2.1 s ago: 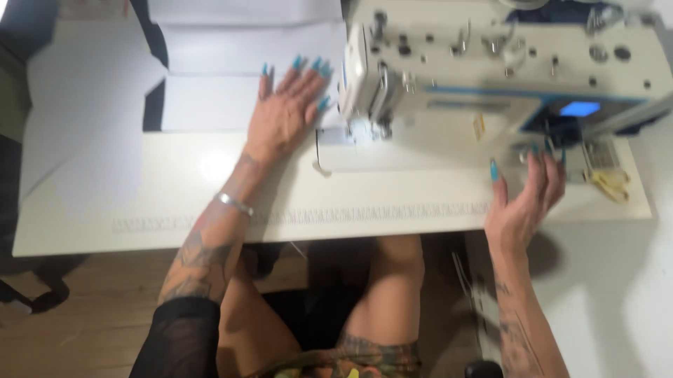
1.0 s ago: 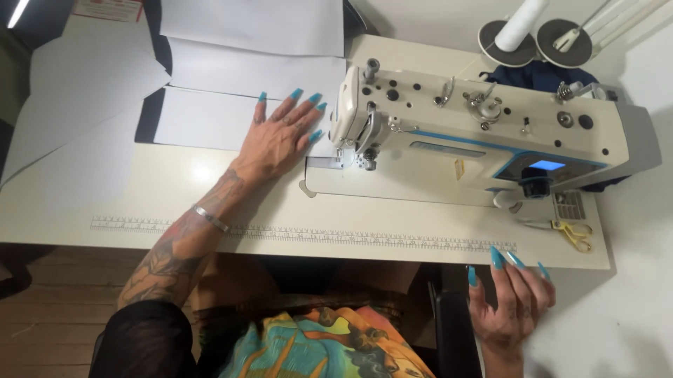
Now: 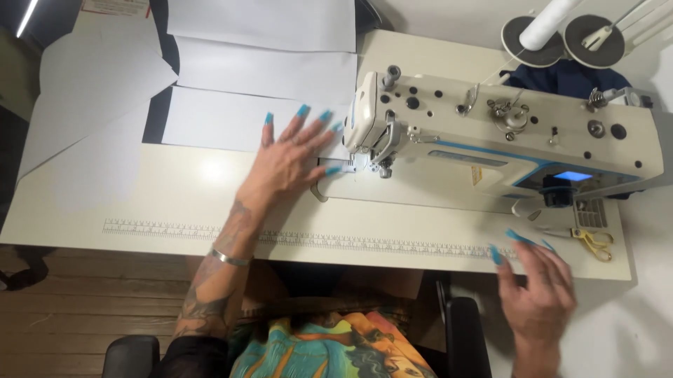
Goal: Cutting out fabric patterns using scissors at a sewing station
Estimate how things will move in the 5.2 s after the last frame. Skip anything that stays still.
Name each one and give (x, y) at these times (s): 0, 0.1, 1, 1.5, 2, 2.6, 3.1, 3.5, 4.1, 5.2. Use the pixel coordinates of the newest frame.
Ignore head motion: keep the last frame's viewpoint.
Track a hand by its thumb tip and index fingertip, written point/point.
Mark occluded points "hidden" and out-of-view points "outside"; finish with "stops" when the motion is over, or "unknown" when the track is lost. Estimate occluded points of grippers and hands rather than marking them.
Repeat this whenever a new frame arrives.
gold-handled scissors: (579, 237) (579, 237) (579, 237) (579, 237) (579, 237) (576, 255) (538, 257) (361, 274) (269, 233) (357, 274)
white and black fabric strip: (244, 120) (240, 134) (214, 222) (215, 254) (251, 249) (251, 249) (251, 249) (251, 249) (251, 249) (237, 304)
white and black fabric strip: (261, 70) (261, 70) (261, 70) (261, 70) (256, 119) (204, 116) (186, 113) (175, 124) (187, 150) (204, 187)
left hand: (339, 170)/(339, 120) (342, 176)/(338, 130) (302, 202)/(268, 165) (280, 221)/(245, 196) (279, 187)/(267, 192) (241, 186)/(238, 199) (218, 173)/(216, 191) (184, 205)/(184, 215) (198, 234)/(195, 244) (235, 259)/(228, 246)
right hand: (498, 255)/(515, 242) (526, 260)/(540, 248) (586, 280)/(594, 268) (604, 275)/(621, 264) (627, 284)/(617, 256) (604, 288)/(602, 278) (562, 292)/(560, 270) (368, 311)/(370, 301) (270, 258)/(275, 271) (366, 306)/(373, 300)

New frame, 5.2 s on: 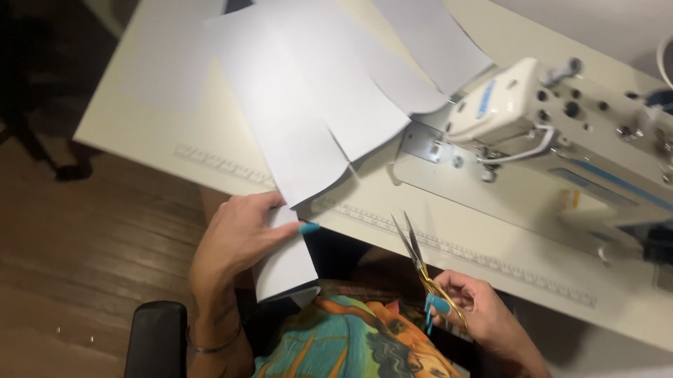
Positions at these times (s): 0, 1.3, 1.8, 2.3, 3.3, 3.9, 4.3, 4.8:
gold-handled scissors: (424, 273) (337, 300) (334, 294) (333, 287) (277, 304) (343, 291) (388, 284) (398, 293)
white and black fabric strip: (284, 262) (261, 326) (260, 320) (252, 289) (210, 304) (239, 357) (228, 337) (152, 371)
left hand: (313, 225)/(301, 207) (270, 308)/(272, 230) (251, 307)/(200, 263) (243, 303)/(242, 291) (215, 304)/(215, 292) (241, 366)/(263, 351) (145, 351)/(149, 338) outside
right hand: (426, 307)/(431, 303) (350, 335)/(354, 316) (347, 325)/(355, 311) (346, 314)/(355, 311) (280, 338)/(293, 324) (356, 327)/(351, 317) (414, 341)/(399, 310) (421, 345)/(400, 313)

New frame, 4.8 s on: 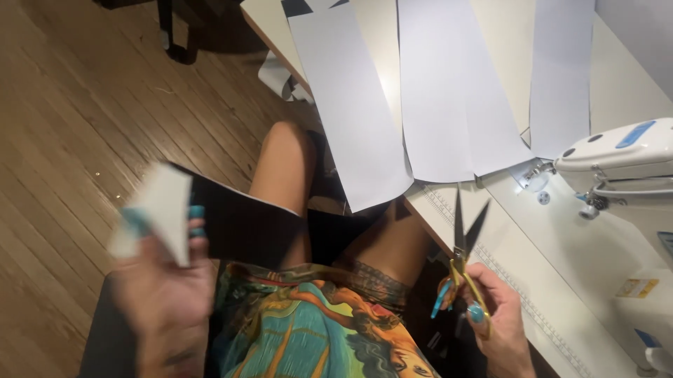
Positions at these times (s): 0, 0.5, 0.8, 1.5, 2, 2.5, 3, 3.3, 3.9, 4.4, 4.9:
gold-handled scissors: (459, 262) (495, 287) (498, 288) (425, 253) (404, 199) (404, 207) (461, 264) (480, 273) (471, 230) (480, 225) (471, 197)
white and black fabric strip: (210, 215) (177, 221) (280, 230) (266, 214) (266, 214) (266, 214) (266, 214) (266, 214) hidden hidden hidden
white and black fabric strip: (349, 107) (349, 107) (349, 107) (342, 99) (334, 89) (336, 95) (271, 281) (244, 234) (280, 223) stops
white and black fabric strip: (434, 89) (434, 89) (434, 89) (434, 89) (434, 89) (434, 89) (434, 89) (434, 89) (426, 91) (405, 95) (381, 94)
left hand: (138, 222)/(143, 208) (257, 227)/(276, 203) (312, 246)/(330, 242) (357, 178)/(358, 177) (352, 173)/(340, 186) (347, 177)/(347, 167) (180, 278)/(198, 268) (154, 207)/(172, 207) (419, 178)/(405, 209) (411, 184)/(403, 202) (403, 190)/(401, 203)
right hand: (469, 309)/(445, 285) (505, 339)/(481, 292) (508, 334)/(478, 296) (425, 277)/(426, 290) (403, 227)/(401, 236) (399, 232)/(403, 240) (466, 298)/(446, 289) (488, 311)/(464, 300) (477, 249)/(470, 264) (488, 244)/(485, 258) (483, 207)/(473, 228)

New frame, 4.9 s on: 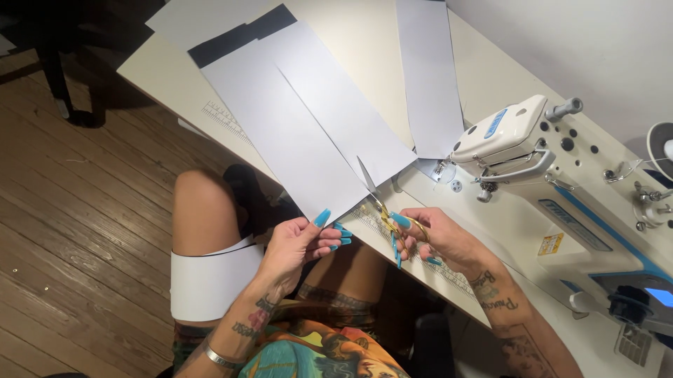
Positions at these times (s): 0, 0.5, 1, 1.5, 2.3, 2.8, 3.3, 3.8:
gold-handled scissors: (384, 212) (376, 204) (439, 232) (444, 243) (435, 216) (394, 216) (390, 224) (384, 227)
white and black fabric strip: (279, 134) (274, 136) (224, 286) (199, 287) stops
white and black fabric strip: (332, 100) (332, 100) (332, 100) (332, 100) (329, 95) (298, 123) (291, 124) (281, 125)
left hand: (324, 218)/(327, 230) (322, 222)/(326, 232) (111, 310)/(126, 312) (297, 228)/(264, 219) (352, 185)/(375, 164) (328, 222)/(345, 202) (321, 219)/(335, 199) (317, 223)/(328, 204)
right hand: (393, 220)/(394, 239) (384, 221)/(393, 233) (458, 255)/(452, 233) (454, 259)/(449, 271) (448, 230)/(444, 245) (404, 236)/(407, 247) (397, 252)/(407, 255) (390, 255)/(400, 254)

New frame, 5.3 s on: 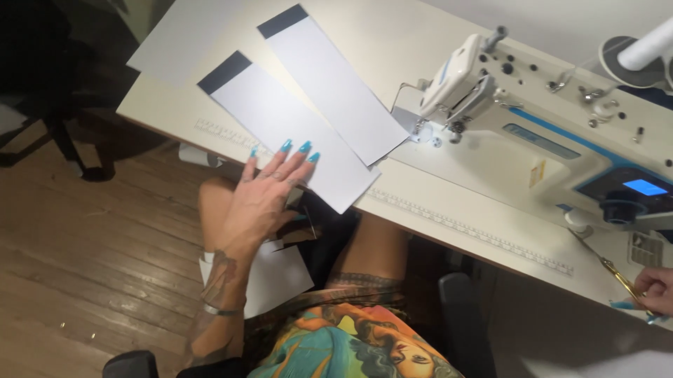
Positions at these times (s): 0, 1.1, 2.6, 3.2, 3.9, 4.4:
gold-handled scissors: (610, 268) (604, 268) (558, 255) (552, 250) stops
white and black fabric strip: (289, 131) (261, 118) stops
white and black fabric strip: (332, 86) (335, 89) (313, 250) (361, 266) (340, 276) (305, 258)
left hand: (291, 217)/(314, 157) (406, 158)/(394, 131) (315, 241)/(312, 219) (362, 265)/(368, 261) (343, 267)/(342, 269) (325, 248)/(318, 252)
right hand: (627, 302)/(642, 294) (642, 301)/(642, 301) (579, 281)/(588, 280) (397, 278)/(372, 237) (459, 226)/(455, 220) (560, 280)/(574, 274)

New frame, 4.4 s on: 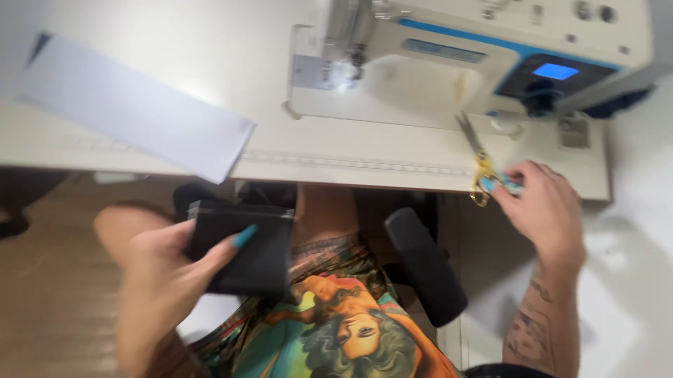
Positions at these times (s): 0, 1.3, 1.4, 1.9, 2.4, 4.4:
gold-handled scissors: (482, 163) (274, 255) (271, 254) (269, 230) (275, 231) (534, 162)
white and black fabric strip: (244, 250) (193, 255) (197, 259) (217, 258) (223, 256) (125, 70)
left hand: (239, 240)/(235, 246) (190, 240)/(193, 235) (194, 239)/(198, 234) (214, 241)/(218, 242) (221, 240)/(228, 239) (193, 144)/(217, 139)
right hand: (496, 188)/(507, 177) (278, 296)/(298, 289) (274, 295)/(292, 284) (267, 277)/(293, 267) (266, 280)/(278, 260) (547, 184)/(554, 164)

